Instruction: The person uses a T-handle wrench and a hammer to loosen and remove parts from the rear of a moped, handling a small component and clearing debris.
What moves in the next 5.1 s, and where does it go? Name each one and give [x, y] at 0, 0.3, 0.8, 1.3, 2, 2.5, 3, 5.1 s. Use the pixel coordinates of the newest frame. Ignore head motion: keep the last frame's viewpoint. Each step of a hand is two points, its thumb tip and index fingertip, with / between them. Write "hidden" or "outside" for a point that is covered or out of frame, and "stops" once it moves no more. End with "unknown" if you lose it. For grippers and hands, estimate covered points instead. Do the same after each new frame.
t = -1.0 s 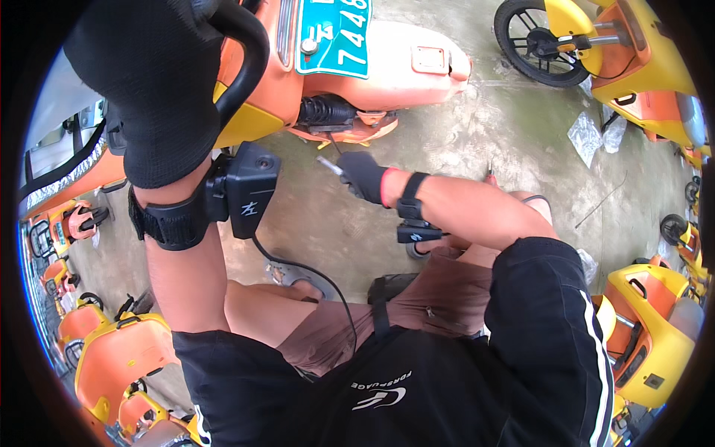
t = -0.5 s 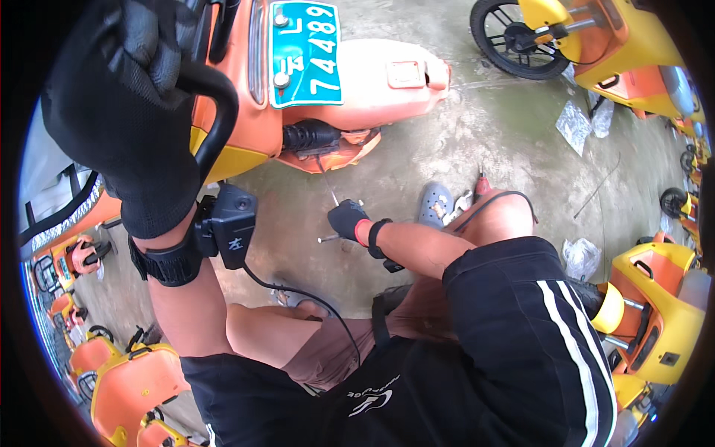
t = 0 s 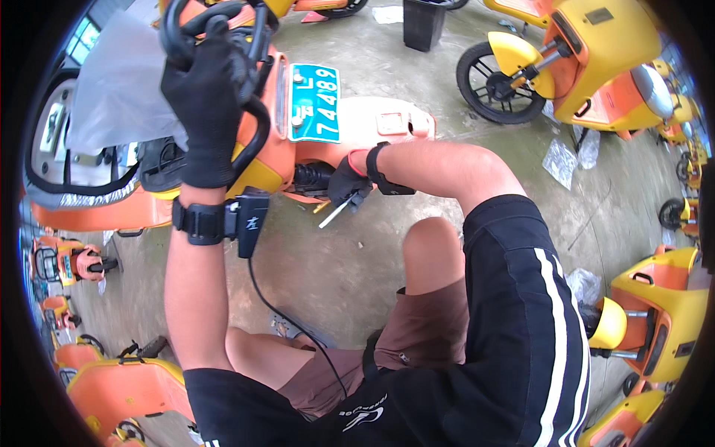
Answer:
metal T-handle wrench: [340, 208] [340, 209] [329, 220] [320, 230] [313, 225] [309, 223] [301, 218] [361, 234]
left hand: [224, 28]/[229, 12] [275, 156]/[250, 117] [350, 222]/[342, 219] [314, 250]/[310, 250] [321, 232]/[316, 236] [304, 227]/[312, 236] [299, 224]/[301, 225] [371, 248]/[365, 245]
right hand: [365, 206]/[363, 206] [351, 217]/[351, 213] [342, 233]/[341, 237] [324, 249]/[327, 252] [362, 201]/[362, 196] [340, 191]/[345, 188] [333, 196]/[334, 193] [365, 240]/[384, 234]

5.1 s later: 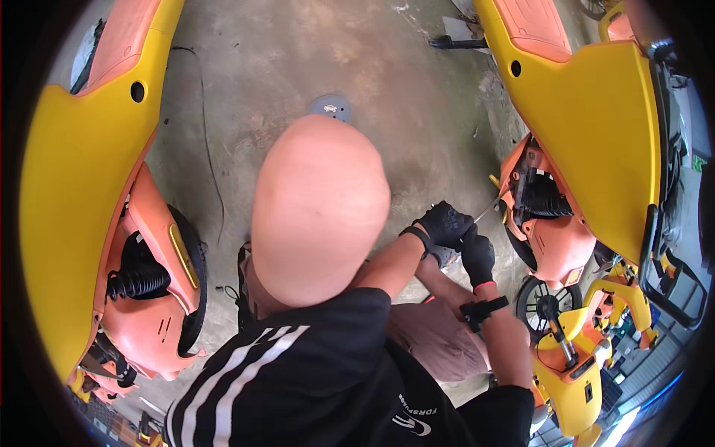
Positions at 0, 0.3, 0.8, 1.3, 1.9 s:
metal T-handle wrench: [476, 220] [496, 213] [509, 243] [490, 209] [503, 173]
left hand: [465, 236]/[466, 227] [489, 228]/[489, 225] [496, 237]/[494, 231] [484, 225]/[484, 218] [498, 185]/[482, 179]
right hand: [471, 227]/[471, 239] [496, 234]/[497, 234] [541, 246]/[541, 225] [655, 321]/[657, 293] [675, 296]/[668, 264]

